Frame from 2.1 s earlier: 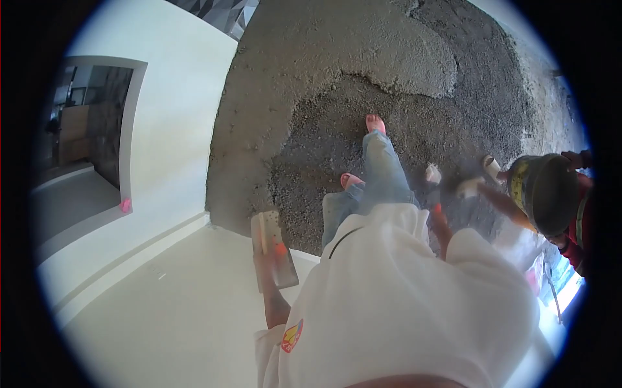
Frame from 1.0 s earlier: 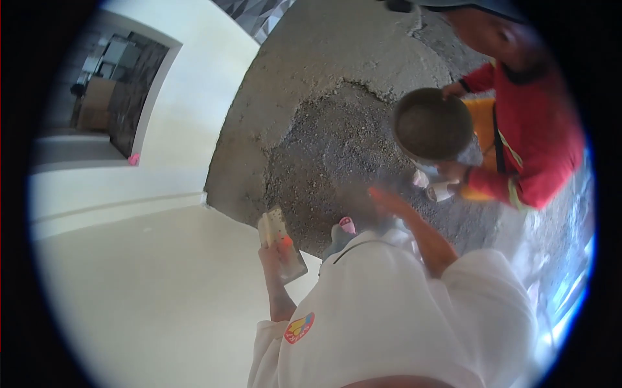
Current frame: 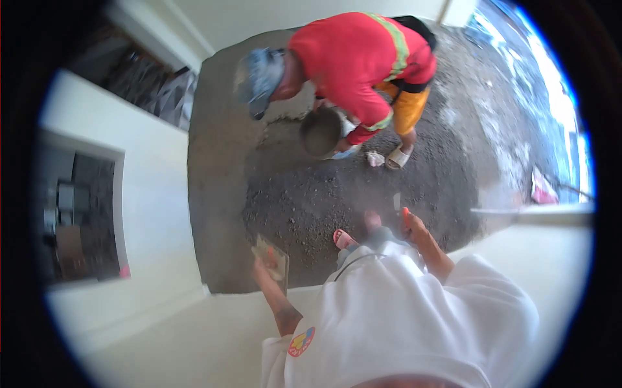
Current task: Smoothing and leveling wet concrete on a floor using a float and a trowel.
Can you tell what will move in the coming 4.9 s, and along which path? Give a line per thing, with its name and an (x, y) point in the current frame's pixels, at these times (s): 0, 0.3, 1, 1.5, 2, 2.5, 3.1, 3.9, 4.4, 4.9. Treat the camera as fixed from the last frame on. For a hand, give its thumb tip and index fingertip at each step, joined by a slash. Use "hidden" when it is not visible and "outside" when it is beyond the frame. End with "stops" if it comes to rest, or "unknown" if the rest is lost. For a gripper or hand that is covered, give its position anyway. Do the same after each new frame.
rectangular concrete float with orange marks: (272, 264) (281, 280) (290, 262) (283, 280) (271, 294) (258, 295) (258, 292) (251, 247) (254, 245) (253, 235)
pointed trowel with orange handle: (403, 210) (420, 229) (451, 246) (446, 267) (430, 234) (411, 201) (417, 204) (424, 214) (404, 191) (405, 181)
left hand: (256, 257)/(263, 261) (263, 271)/(269, 271) (260, 280)/(260, 265) (262, 279)/(267, 266) (254, 297)/(258, 294) (241, 298)/(245, 296) (248, 295)/(253, 299) (239, 243)/(242, 248) (240, 241)/(243, 246) (237, 235)/(243, 238)
right hand: (406, 213)/(401, 217) (419, 225)/(418, 231) (443, 255)/(441, 260) (441, 266)/(442, 269) (427, 234)/(429, 240) (412, 197)/(417, 202) (420, 201)/(422, 208) (431, 211)/(431, 215) (412, 191)/(412, 195) (408, 173)/(407, 178)

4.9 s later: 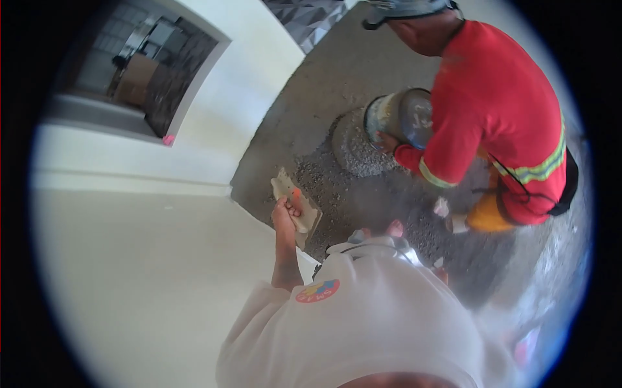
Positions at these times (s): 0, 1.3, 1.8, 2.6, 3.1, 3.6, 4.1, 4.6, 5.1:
rectangular concrete float with orange marks: (295, 206) (324, 159) (349, 148) (387, 134) (404, 130) (378, 121) (400, 137) (407, 152) (416, 152)
pointed trowel with orange handle: (439, 267) (433, 208) (438, 160) (446, 146) (443, 136) (454, 154) (454, 147) (464, 146) (462, 164)
left hand: (283, 196)/(286, 201) (317, 156)/(316, 160) (345, 146)/(345, 150) (385, 135)/(384, 131) (402, 131)/(402, 129) (379, 122)/(378, 121) (400, 139)/(401, 137) (404, 154)/(405, 150) (414, 152)/(415, 147)
right hand: (447, 263)/(443, 267) (431, 219)/(427, 225) (429, 177)/(434, 177) (439, 164)/(442, 163) (436, 154)/(439, 154) (444, 171)/(447, 170) (446, 162)/(448, 163) (455, 159)/(457, 158) (451, 179)/(452, 177)

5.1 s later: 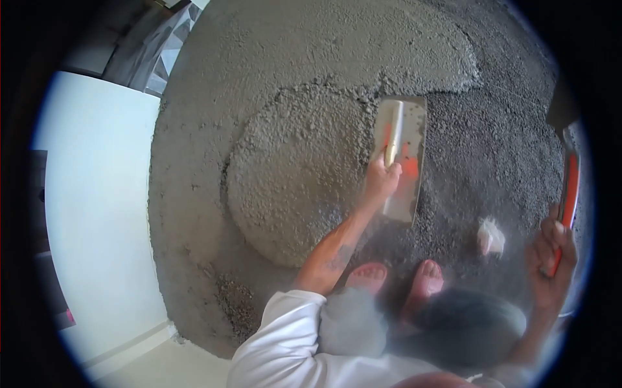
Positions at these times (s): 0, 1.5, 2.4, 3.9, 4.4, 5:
rectangular concrete float with orange marks: (398, 159) (279, 141) (334, 120) (275, 124) (220, 212) (241, 133)
pointed trowel with orange handle: (571, 155) (536, 182) (528, 176) (507, 146) (480, 143) (535, 187)
left hand: (394, 161)/(391, 149) (288, 142)/(267, 131) (345, 122)/(338, 110) (286, 123)/(272, 119) (237, 201)/(211, 195) (248, 127)/(243, 125)
right hand: (559, 221)/(553, 206) (528, 240)/(530, 232) (524, 235)/(526, 227) (510, 200)/(509, 193) (495, 197)/(495, 190) (529, 234)/(531, 226)

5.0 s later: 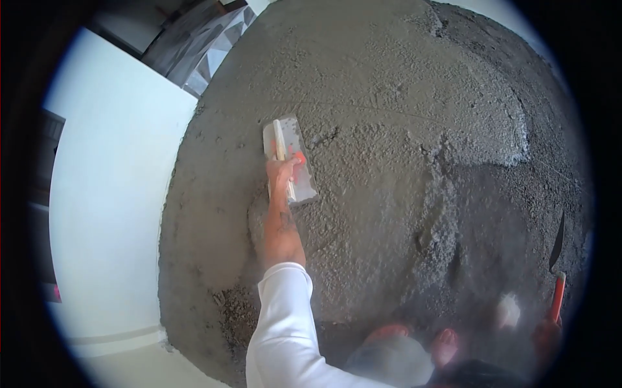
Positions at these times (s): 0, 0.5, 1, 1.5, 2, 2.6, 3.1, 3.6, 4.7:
rectangular concrete float with orange marks: (289, 162) (314, 158) (300, 164) (276, 180) (296, 155) (309, 155) (246, 179) (260, 176) (267, 240)
pointed trowel with orange handle: (561, 276) (560, 269) (541, 254) (557, 267) (566, 286) (562, 276) (557, 275) (555, 266) (528, 240)
left hand: (298, 159)/(292, 154) (324, 157)/(317, 145) (308, 161)/(300, 154) (278, 179)/(268, 171) (295, 145)/(297, 145) (297, 143)/(297, 143) (234, 171)/(244, 168) (252, 171)/(261, 168) (278, 245)/(272, 238)
right hand: (545, 319)/(548, 311) (547, 314)/(551, 307) (537, 301)/(540, 294) (547, 308)/(549, 302) (555, 317)/(556, 321) (551, 310)/(553, 307) (550, 309)/(552, 306) (548, 307)/(551, 302) (529, 280)/(530, 273)

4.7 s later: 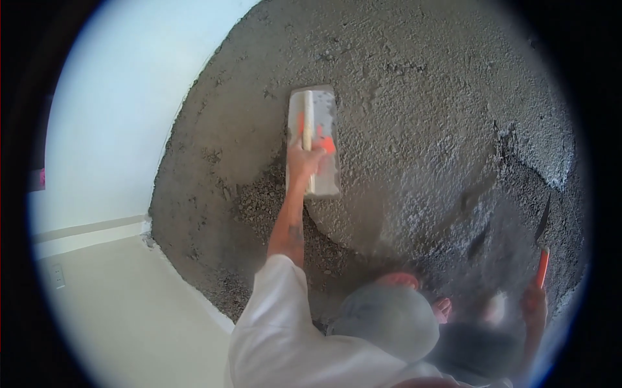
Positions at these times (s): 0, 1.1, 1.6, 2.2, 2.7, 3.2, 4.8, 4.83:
rectangular concrete float with orange marks: (313, 142) (368, 74) (344, 72) (315, 105) (283, 171) (343, 186) (413, 119) (416, 121)
pointed trowel with orange handle: (544, 251) (549, 274) (547, 270) (547, 268) (546, 260) (546, 246) (566, 274) (567, 279)
left hand: (324, 151)/(319, 142) (383, 80)/(366, 66) (356, 76)/(337, 61) (330, 104)/(312, 91) (300, 168)/(274, 152) (354, 187)/(335, 161) (427, 129)/(424, 114) (427, 127)/(425, 114)
right hand: (533, 286)/(534, 281) (531, 306)/(534, 302) (532, 301)/(534, 297) (531, 302)/(534, 298) (532, 298)/(534, 292) (531, 284)/(533, 277) (541, 312)/(545, 305) (541, 317)/(545, 310)

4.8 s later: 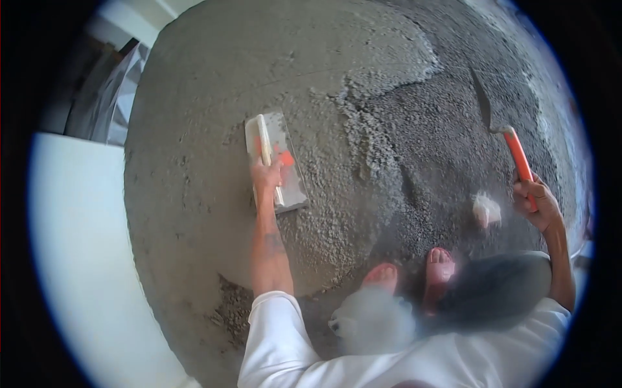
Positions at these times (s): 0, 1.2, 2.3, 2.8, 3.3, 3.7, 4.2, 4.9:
rectangular concrete float with orange marks: (274, 162) (344, 128) (357, 171) (353, 192) (388, 173) (311, 212) (328, 205) (331, 192)
pointed trowel with orange handle: (507, 131) (558, 153) hidden (557, 134) (569, 134) (577, 144) (572, 130) (564, 133)
left hand: (283, 158)/(276, 149) (357, 128)/(342, 119) (367, 177)/(366, 165) (374, 200)/(367, 181) (404, 183)/(401, 165) (322, 224)/(316, 199) (339, 216)/(327, 192) (337, 204)/(337, 176)
right hand: (518, 186)/(517, 176) (555, 220)/(552, 204) (571, 207)/(564, 187) (559, 197)/(550, 182) (566, 184)/(554, 168) (570, 181)/(560, 166) (563, 170)/(552, 153) (556, 159)/(546, 145)

